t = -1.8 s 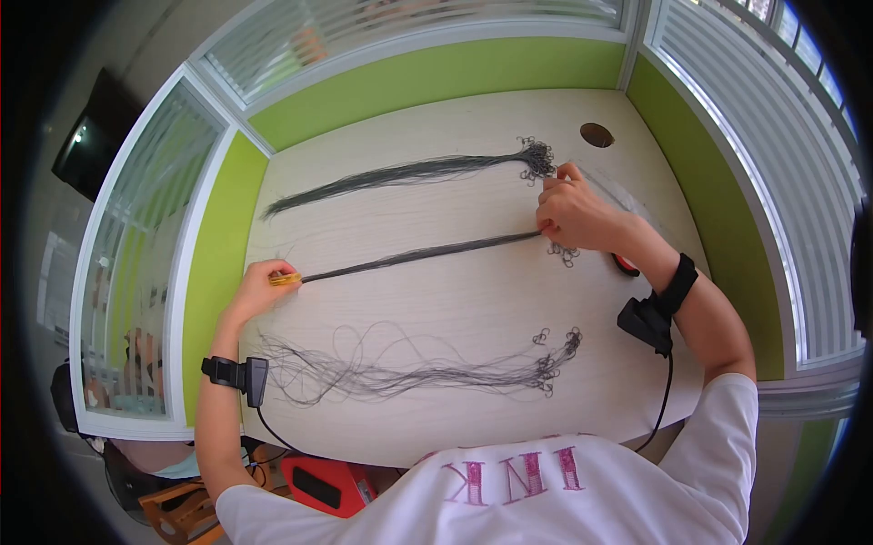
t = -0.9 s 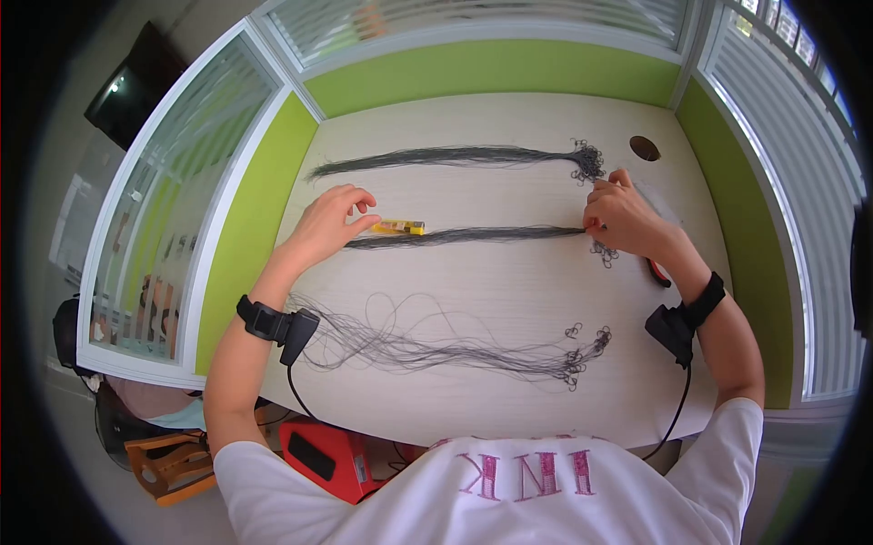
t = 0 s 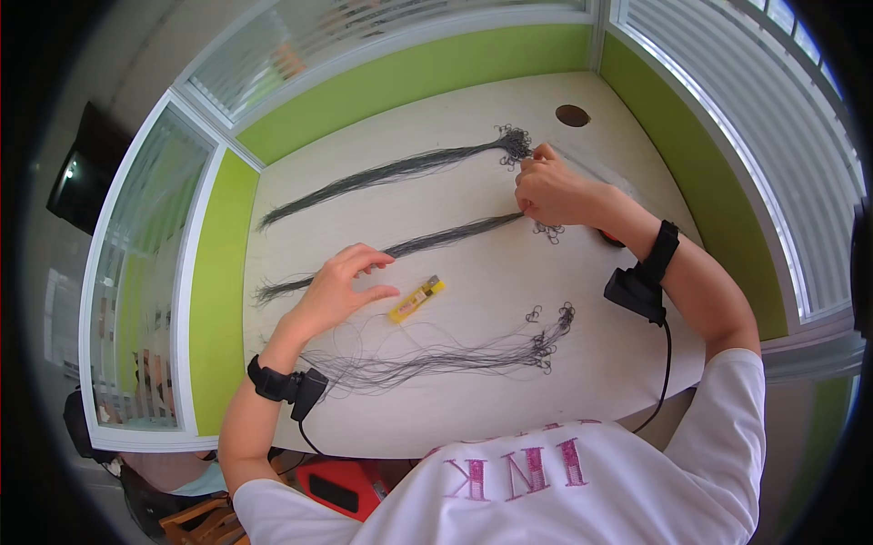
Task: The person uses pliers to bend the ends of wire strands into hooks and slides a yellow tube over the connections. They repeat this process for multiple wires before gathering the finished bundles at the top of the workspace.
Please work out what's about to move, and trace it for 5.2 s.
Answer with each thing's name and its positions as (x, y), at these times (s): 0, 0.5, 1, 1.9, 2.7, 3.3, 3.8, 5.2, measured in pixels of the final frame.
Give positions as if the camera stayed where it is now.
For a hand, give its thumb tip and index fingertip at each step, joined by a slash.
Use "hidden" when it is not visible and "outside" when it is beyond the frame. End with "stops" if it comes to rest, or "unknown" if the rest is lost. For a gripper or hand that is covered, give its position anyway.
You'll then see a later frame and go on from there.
slim bundle of black hooked wires: (416, 244) (411, 244) (397, 191) (406, 179) stops
left hand: (390, 295)/(387, 262) (313, 275)/(311, 269) (304, 221)/(302, 219) (305, 209)/(307, 206) stops
right hand: (531, 206)/(534, 211) (532, 203)/(534, 206) (506, 165)/(511, 169) (509, 159)/(508, 152) (510, 153)/(511, 156) (507, 154)/(509, 151) (502, 152)/(508, 144) (519, 168)/(519, 170)

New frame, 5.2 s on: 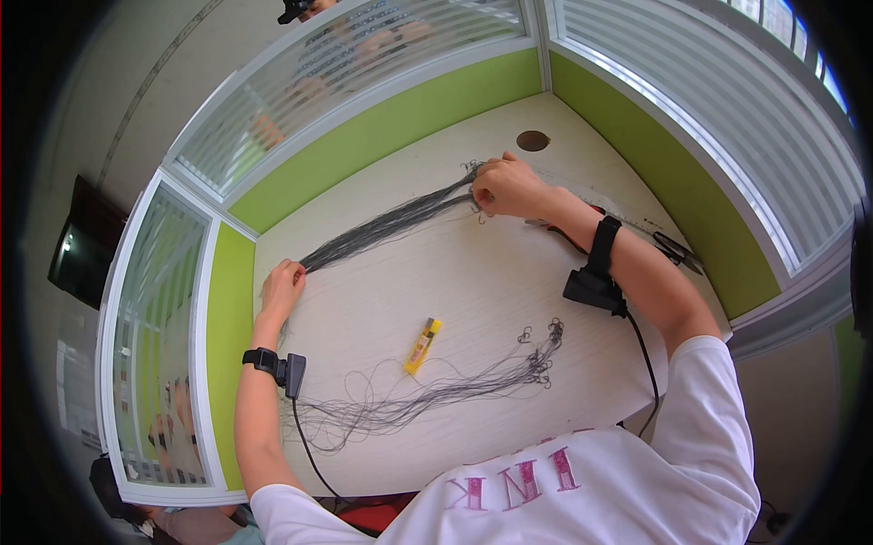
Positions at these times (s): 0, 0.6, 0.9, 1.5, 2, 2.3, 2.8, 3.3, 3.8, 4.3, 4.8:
slim bundle of black hooked wires: (386, 229) (386, 231) (385, 229) (394, 228) (362, 242) (367, 236) (455, 202) (378, 232) (371, 236) (367, 237) hidden
thick bundle of black hooked wires: (382, 219) (382, 219) (382, 219) (382, 219) (382, 219) (383, 215) (361, 228) (380, 219) (385, 219) (382, 219) (366, 228)
left hand: (301, 277)/(300, 274) (300, 277)/(300, 274) (299, 278)/(301, 274) (368, 245)/(362, 233) (457, 192)/(455, 188) (466, 186)/(465, 188) (465, 193)/(461, 185) (465, 203)/(464, 193) (466, 185)/(460, 186) (462, 183)/(458, 176) (458, 165)/(452, 164)
right hand: (488, 203)/(488, 205) (475, 210)/(480, 208) (474, 195)/(481, 195) (505, 202)/(508, 197) (573, 225)/(574, 217) (584, 227)/(583, 215) (585, 230)/(583, 214) (589, 225)/(588, 214) (586, 233)/(586, 222) stops

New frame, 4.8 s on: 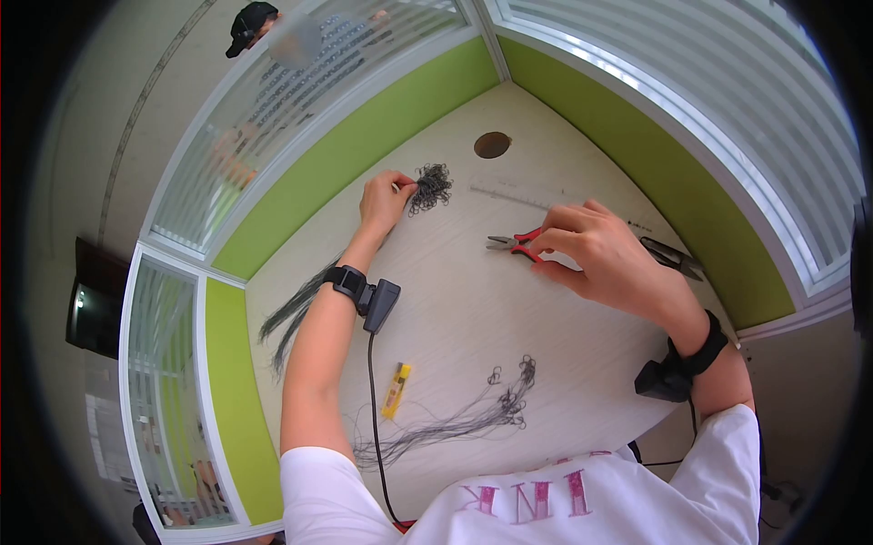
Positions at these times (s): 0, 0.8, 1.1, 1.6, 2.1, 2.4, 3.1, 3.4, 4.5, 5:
thick bundle of black hooked wires: (330, 272) (379, 232) (356, 251) (340, 266) (351, 256) (353, 251) (352, 241) (354, 240) (330, 257) (330, 257)
left hand: (415, 187)/(409, 187) (414, 185)/(402, 180) (374, 217)/(364, 204) (304, 337)/(292, 312) (284, 315)/(283, 302) (281, 302)/(282, 299) (279, 290)/(277, 280) (279, 290)/(277, 281) (367, 262)/(368, 255) (378, 238)/(375, 226)

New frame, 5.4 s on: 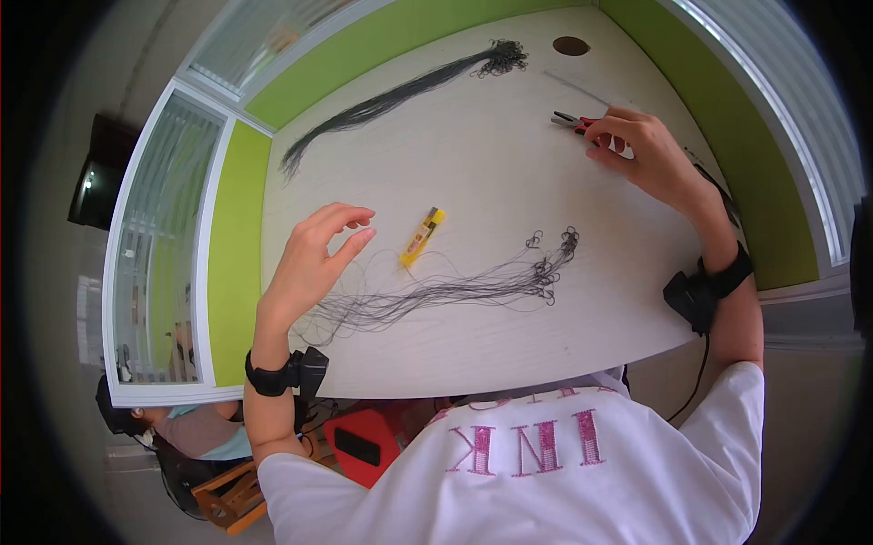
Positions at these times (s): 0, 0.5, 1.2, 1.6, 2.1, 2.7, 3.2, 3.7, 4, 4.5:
yellow plastic tube: (421, 237) (420, 230) (384, 207) (384, 200) stops
red-handled pliers: (584, 127) (585, 131) (583, 137) (573, 195) (568, 225) (566, 221) (558, 228) (561, 221) (553, 223) (558, 231)
single thin wire with hook: hidden hidden hidden (491, 269) (491, 269) (483, 256) (520, 248) (503, 233) (509, 237) (512, 240)
left hand: (371, 232)/(369, 216) (419, 242)/(411, 227) (378, 210)/(373, 193) (353, 207)/(350, 200) (357, 210)/(358, 204) (406, 208)/(407, 198) (501, 247)/(502, 240) (480, 233)/(477, 225) (486, 238)/(482, 231) (489, 239)/(484, 235)
right hand: (592, 152)/(594, 142) (618, 131)/(619, 124) (589, 164)/(586, 137) (564, 216)/(559, 191) (575, 242)/(562, 204) (569, 229)/(560, 200) (565, 236)/(555, 202) (557, 241)/(549, 207) (555, 238)/(544, 206) (545, 249)/(551, 215)

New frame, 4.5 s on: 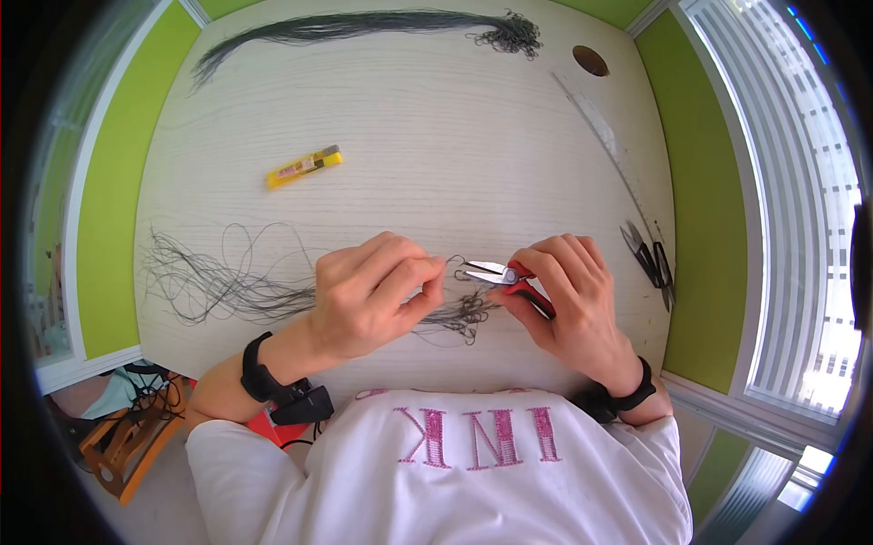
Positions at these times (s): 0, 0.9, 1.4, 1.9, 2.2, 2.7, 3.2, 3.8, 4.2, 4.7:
yellow plastic tube: (304, 166) (304, 166) (304, 166) (304, 166) (304, 150) (370, 189) (434, 262) (471, 321) (479, 309) (413, 233)
red-handled pliers: (513, 278) (509, 281) (502, 287) (553, 251) (545, 257) (541, 260) (539, 275) (558, 242) (549, 262) (512, 291)
single thin wire with hook: (449, 260) (457, 267) (400, 287) (400, 243) (403, 238) (424, 240) (474, 262) (498, 253) (487, 269) (449, 280)
left hand: (430, 265)/(431, 268) (440, 272)/(443, 270) (374, 454)/(392, 495) (283, 149)/(276, 138) (300, 169)/(295, 148) (357, 187)/(346, 199) (442, 305)/(445, 251) (450, 331)/(481, 302) (455, 323)/(476, 291) (421, 247)/(420, 212)
right hand: (493, 297)/(518, 265) (491, 301)/(515, 273) (488, 301)/(511, 275) (523, 267)/(558, 243) (520, 274)/(551, 251) (517, 276)/(548, 253) (513, 290)/(544, 263) (538, 258)/(567, 239) (530, 276)/(555, 252) (500, 306)/(520, 282)

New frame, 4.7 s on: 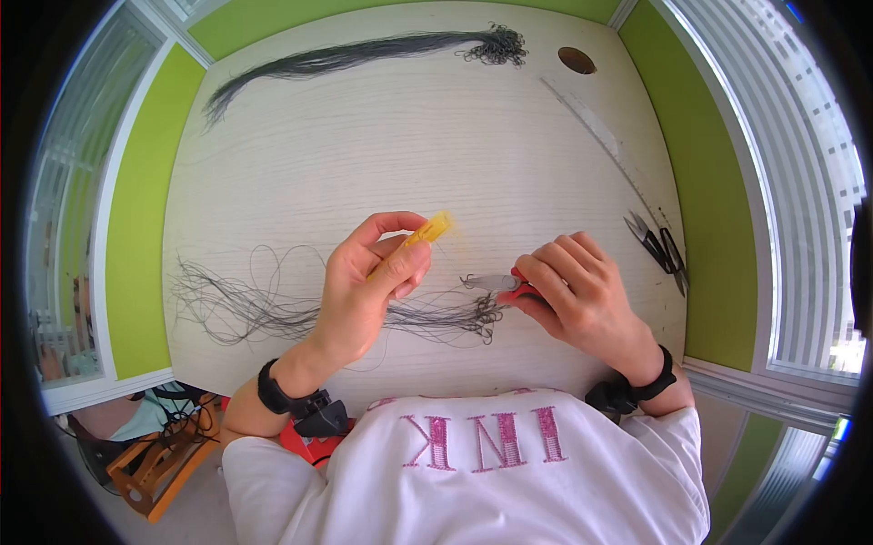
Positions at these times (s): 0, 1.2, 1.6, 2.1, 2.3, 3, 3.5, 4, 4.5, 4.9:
yellow plastic tube: (417, 238) (436, 349) (441, 329) (455, 297) (451, 313) (455, 323) (455, 325) (460, 314) (340, 236) (189, 163)
red-handled pliers: (518, 286) (518, 286) (517, 273) (523, 276) (511, 286) (499, 295) (494, 299) (497, 291) (563, 207) (579, 184)
single thin wire with hook: (461, 283) (458, 304) (464, 289) (470, 282) (460, 292) (449, 299) (444, 301) (449, 290) (420, 212) (367, 156)
left hand: (427, 251)/(425, 221) (452, 374)/(427, 351) (459, 346)/(435, 333) (459, 312)/(444, 298) (468, 332)/(427, 326) (460, 341)/(430, 327) (459, 342)/(430, 329) (469, 332)/(440, 318) (362, 244)/(336, 243) (202, 159)/(195, 184)
right hand: (509, 302)/(524, 276) (506, 306)/(520, 271) (504, 300)/(520, 271) (517, 292)/(530, 260) (508, 302)/(518, 270) (494, 316)/(501, 285) (492, 318)/(497, 291) (493, 313)/(500, 285) (545, 220)/(570, 210) (567, 193)/(584, 191)

